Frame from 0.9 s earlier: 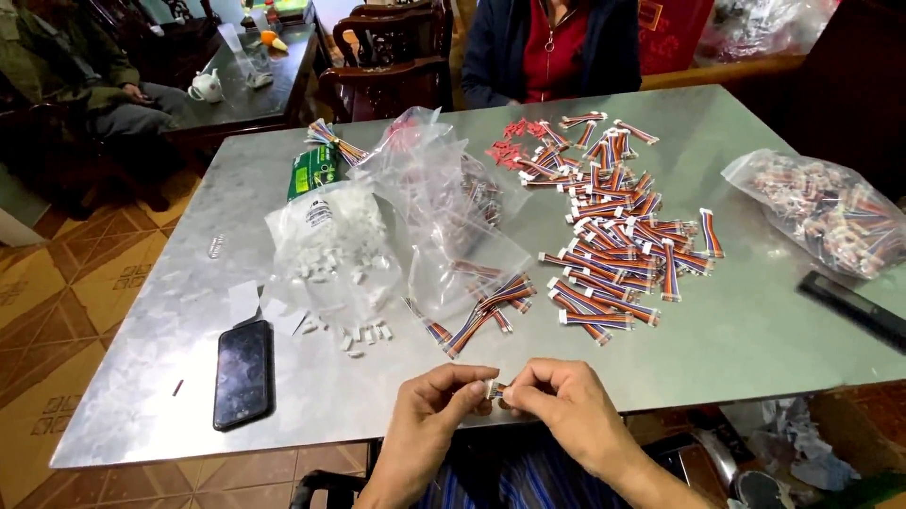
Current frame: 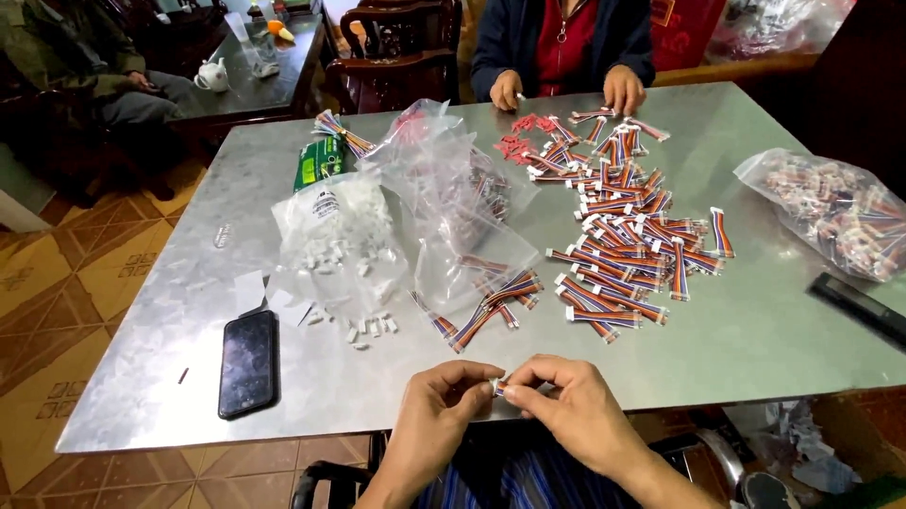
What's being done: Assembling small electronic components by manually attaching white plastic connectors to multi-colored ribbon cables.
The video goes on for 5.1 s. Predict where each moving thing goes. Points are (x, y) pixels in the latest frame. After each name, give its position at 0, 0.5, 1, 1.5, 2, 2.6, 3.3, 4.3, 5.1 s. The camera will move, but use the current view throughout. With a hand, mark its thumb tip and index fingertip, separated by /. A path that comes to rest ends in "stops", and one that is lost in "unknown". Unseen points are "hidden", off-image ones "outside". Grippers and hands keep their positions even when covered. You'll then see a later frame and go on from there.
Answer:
multi-colored ribbon cable: (510, 390) (519, 391) (506, 387) (499, 387) (507, 388) (596, 332) (591, 327) stops
multi-colored ribbon cable: (470, 328) (470, 328) (470, 328) (470, 328) (470, 328) (478, 324) (457, 307) (505, 373) (504, 406)
left hand: (492, 384)/(505, 377) (490, 381)/(503, 373) (490, 374)/(497, 382) (488, 369)/(492, 394) (499, 374)/(496, 393) (463, 346)/(460, 337) (455, 343)/(439, 312) (504, 410)/(481, 354) (500, 383)/(499, 379)
right hand: (506, 389)/(506, 402) (506, 391)/(511, 404) (503, 389)/(500, 405) (492, 389)/(493, 406) (500, 389)/(507, 405) (511, 348)/(503, 315) (526, 300)/(517, 288) (494, 380)/(504, 393) (490, 394)/(513, 416)

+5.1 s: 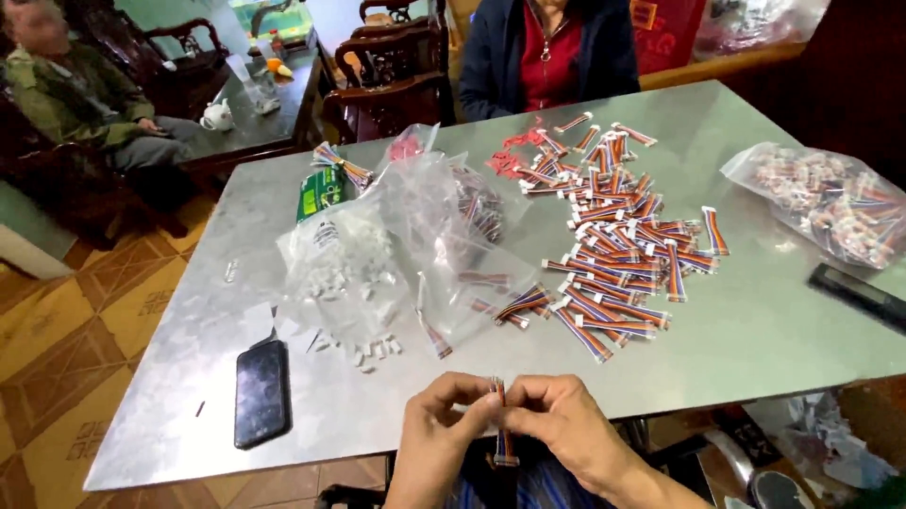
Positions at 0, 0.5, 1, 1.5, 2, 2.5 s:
multi-colored ribbon cable: (501, 421) (505, 430) (512, 441) (491, 397) (509, 388) (509, 385)
white plastic connector: (368, 369) (368, 369) (368, 369) (368, 369) (348, 384) hidden
left hand: (497, 398)/(496, 395) (504, 397)/(495, 410) (501, 400)/(489, 406) (485, 382)/(478, 396) (373, 381)/(366, 368) (433, 386)/(435, 374)
right hand: (487, 410)/(512, 430) (498, 419)/(510, 430) (487, 422)/(520, 436) (493, 404)/(495, 411) (507, 388)/(512, 403) (510, 385)/(518, 403)

